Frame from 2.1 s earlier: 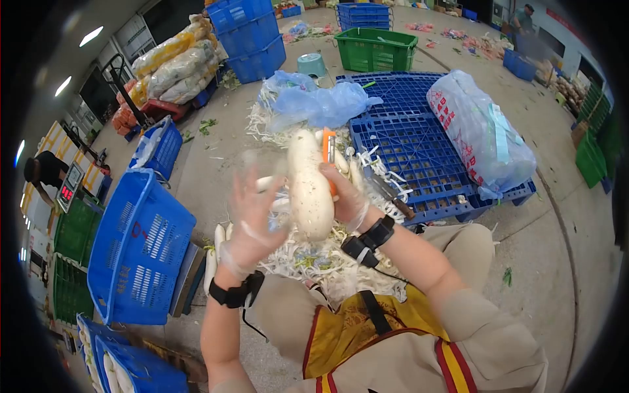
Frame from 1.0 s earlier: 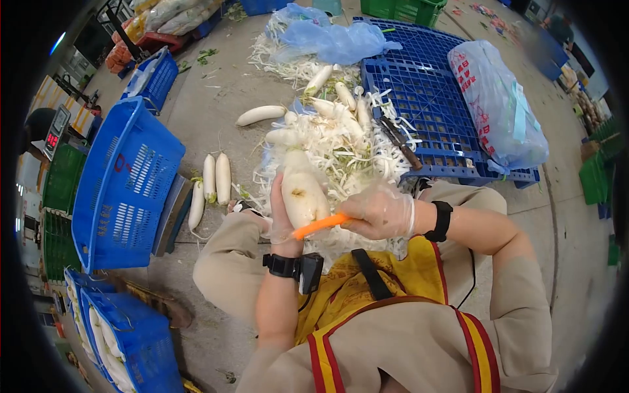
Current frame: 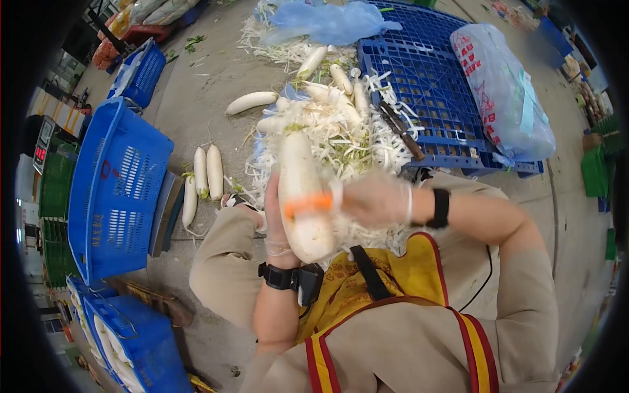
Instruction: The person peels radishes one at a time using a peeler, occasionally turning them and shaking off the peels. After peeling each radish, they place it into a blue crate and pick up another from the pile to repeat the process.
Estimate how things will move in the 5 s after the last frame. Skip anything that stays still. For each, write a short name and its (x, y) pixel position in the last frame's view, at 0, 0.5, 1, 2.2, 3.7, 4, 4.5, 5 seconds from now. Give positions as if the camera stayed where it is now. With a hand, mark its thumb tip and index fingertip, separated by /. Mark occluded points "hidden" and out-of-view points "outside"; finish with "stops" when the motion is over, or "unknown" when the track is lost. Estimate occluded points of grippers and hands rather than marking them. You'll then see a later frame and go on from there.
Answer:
orange peeler: (310, 204) (315, 238) (323, 137) (320, 237) (321, 224) (334, 123) (319, 156) (320, 177)
large white radish: (304, 196) (297, 192) (316, 203) (292, 187) (308, 192) (320, 198) (311, 197) (312, 197)
left hand: (277, 175)/(312, 168) (267, 174)/(300, 165) (289, 172)/(324, 171) (263, 174)/(293, 163) (285, 173)/(321, 167) (295, 176)/(331, 170) (279, 172)/(319, 164) (283, 172)/(318, 165)
right hand: (340, 208)/(336, 197) (341, 221)/(337, 215) (339, 150)/(337, 139) (349, 230)/(353, 223) (348, 199)/(353, 196) (357, 151)/(352, 135) (343, 172)/(338, 158) (347, 187)/(343, 173)

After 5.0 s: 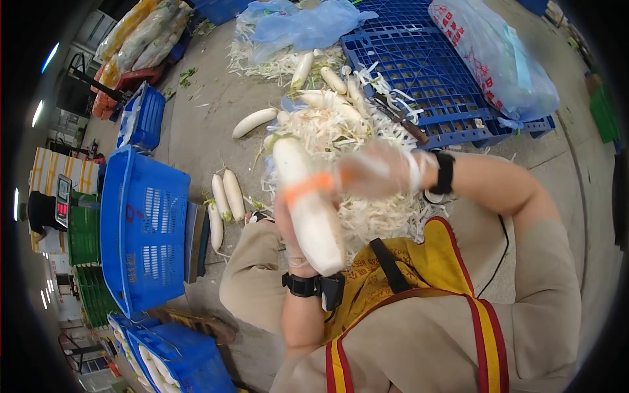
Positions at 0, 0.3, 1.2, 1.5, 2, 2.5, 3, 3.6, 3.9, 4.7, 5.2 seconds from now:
orange peeler: (311, 186) (310, 119) (308, 134) (305, 159) (305, 142) (306, 179) (319, 234) (325, 241) (315, 158) (316, 217) (310, 194)
large white radish: (309, 205) (323, 207) (318, 208) (314, 210) (320, 214) (305, 206) (297, 208) (299, 207) (316, 208) (283, 203) (287, 206)
left hand: (277, 188)/(309, 174) (291, 191)/(326, 180) (282, 188)/(318, 175) (283, 192)/(315, 178) (289, 194)/(325, 183) (267, 192)/(300, 175) (260, 204)/(292, 178) (266, 193)/(304, 175) (284, 187)/(323, 173) (251, 197)/(277, 177) (254, 199)/(276, 180)
right hand: (337, 190)/(332, 177) (332, 137)/(338, 134) (333, 162)/(336, 151) (332, 169)/(333, 156) (336, 151)/(331, 137) (342, 183)/(339, 175) (347, 228)/(343, 219) (357, 229)/(342, 218) (343, 168)/(345, 161) (342, 219)/(345, 208) (339, 193)/(343, 184)

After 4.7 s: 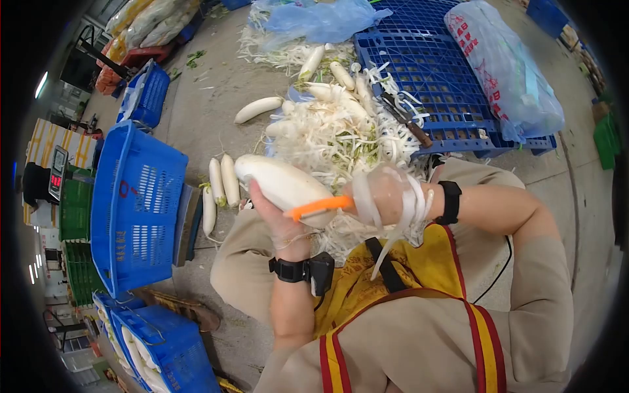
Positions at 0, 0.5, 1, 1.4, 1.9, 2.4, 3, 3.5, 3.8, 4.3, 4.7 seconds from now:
orange peeler: (319, 206) (315, 183) (324, 147) (337, 106) (329, 117) (332, 126) (329, 221) (323, 186) (330, 165) (331, 220) (319, 182)
large white radish: (286, 190) (289, 193) (325, 200) (344, 200) (331, 197) (332, 199) (309, 192) (314, 194) (326, 196) (318, 193) (322, 200)
left hand: (253, 181)/(282, 163) (256, 184)/(280, 167) (289, 170)/(327, 157) (318, 178)/(358, 176) (300, 173)/(339, 163) (300, 172)/(340, 166) (280, 176)/(316, 164) (282, 179)/(317, 169) (291, 174)/(329, 166) (287, 178)/(323, 169) (293, 181)/(327, 171)
right hand: (346, 211)/(349, 200) (345, 185)/(349, 176) (351, 157)/(353, 154) (357, 121)/(359, 113) (360, 132)/(363, 125) (361, 142)/(361, 138) (354, 205)/(356, 193) (357, 200)/(356, 188) (361, 172)/(361, 159) (361, 201)/(356, 185) (354, 194)/(351, 178)

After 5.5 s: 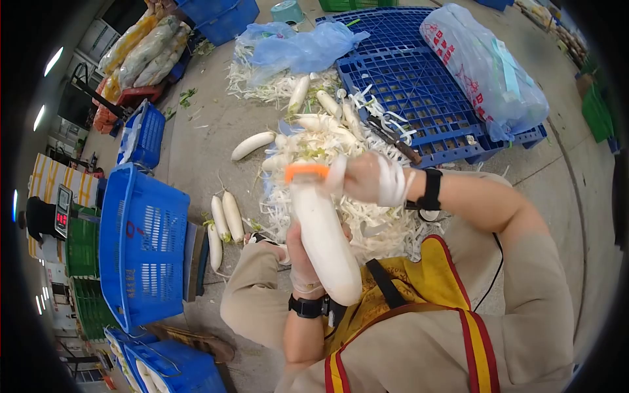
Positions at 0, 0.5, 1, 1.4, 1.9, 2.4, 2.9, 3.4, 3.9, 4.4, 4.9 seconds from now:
orange peeler: (309, 171) (309, 152) (309, 158) (314, 161) (326, 148) (327, 156) (325, 154) (342, 115) (324, 161) (323, 152) (322, 158)
large white radish: (325, 241) (314, 239) (315, 241) (323, 223) (326, 227) (317, 197) (276, 206) (358, 211) (332, 218) (331, 225) (328, 221)
left hand: (294, 218)/(329, 211) (288, 224)/(324, 221) (283, 226)/(324, 211) (329, 223)/(323, 205) (335, 231)/(325, 207) (329, 219)/(306, 195) (238, 211)/(256, 190) (302, 209)/(339, 180) (318, 192)/(331, 185) (328, 206)/(330, 194) (332, 210)/(326, 192)
right hand: (337, 172)/(338, 166) (335, 165)/(339, 164) (328, 174)/(337, 169) (345, 160)/(344, 156) (350, 162)/(352, 160) (353, 162)/(360, 158) (334, 177)/(337, 178) (342, 132)/(329, 151) (345, 167)/(344, 163) (345, 164)/(354, 159) (349, 155)/(357, 153)

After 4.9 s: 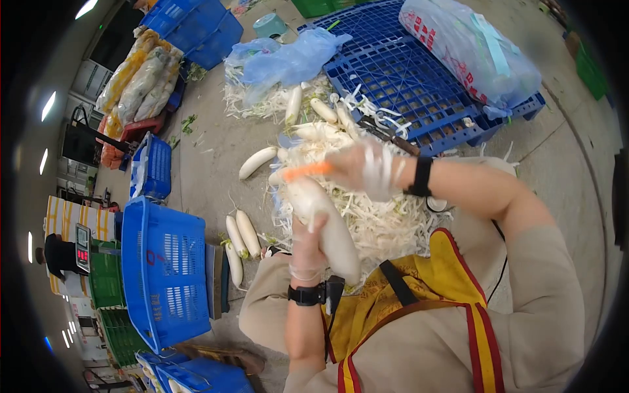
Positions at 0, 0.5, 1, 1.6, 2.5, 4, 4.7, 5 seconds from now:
orange peeler: (309, 171) (305, 186) (310, 167) (319, 162) (310, 160) (318, 144) (333, 161) (339, 160)
large white radish: (324, 229) (329, 240) (334, 236) (318, 209) (327, 221) (322, 228) (311, 241) (112, 238)
left hand: (325, 219)/(319, 202) (297, 222)/(324, 203) (320, 229)/(340, 207) (276, 205)/(289, 184) (329, 219)/(319, 199) (309, 226)/(324, 206) (265, 226)/(289, 214) (112, 264)/(113, 247)
right hand: (334, 164)/(342, 160) (325, 187)/(328, 180) (335, 168)/(344, 166) (326, 189)/(321, 193) (334, 174)/(340, 168) (333, 161)/(342, 160) (347, 165)/(357, 159) (354, 166)/(363, 161)

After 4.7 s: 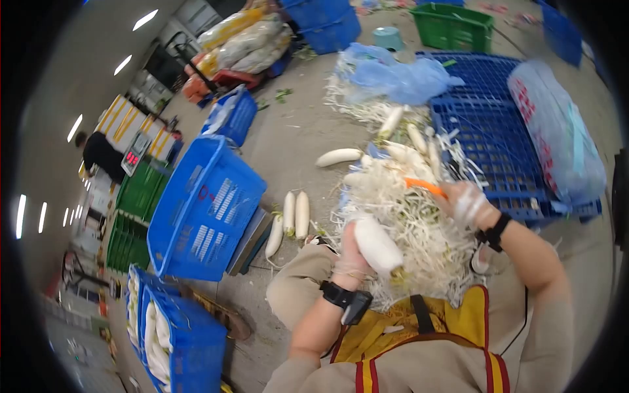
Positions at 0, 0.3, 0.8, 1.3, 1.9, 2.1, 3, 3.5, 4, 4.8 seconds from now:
orange peeler: (426, 187) (429, 189) (406, 214) (429, 186) (417, 143) (407, 117) (416, 137) (336, 239) (374, 212) (322, 257)
large white radish: (378, 246) (184, 156) hidden hidden hidden hidden hidden hidden hidden hidden
small white radish: (417, 139) (417, 139) (417, 139) (417, 139) (417, 139) (417, 139) (420, 147) (366, 242) (357, 241) (335, 253)
left hand: (346, 214)/(369, 214) (172, 178)/(180, 165) (236, 244)/(234, 233) (277, 238)/(275, 229) (326, 255)/(325, 248) (335, 237)/(333, 230) (341, 242)/(340, 236) (360, 238)/(357, 226) (349, 244)/(341, 232) (334, 254)/(322, 249)
right hand: (436, 195)/(444, 194) (440, 198)/(447, 198) (423, 225)/(424, 226) (444, 189)/(446, 188) (416, 150)/(419, 150) (395, 127)/(400, 135) (417, 145)/(422, 148) (343, 240)/(342, 239) (375, 223)/(376, 224) (338, 254)/(335, 252)

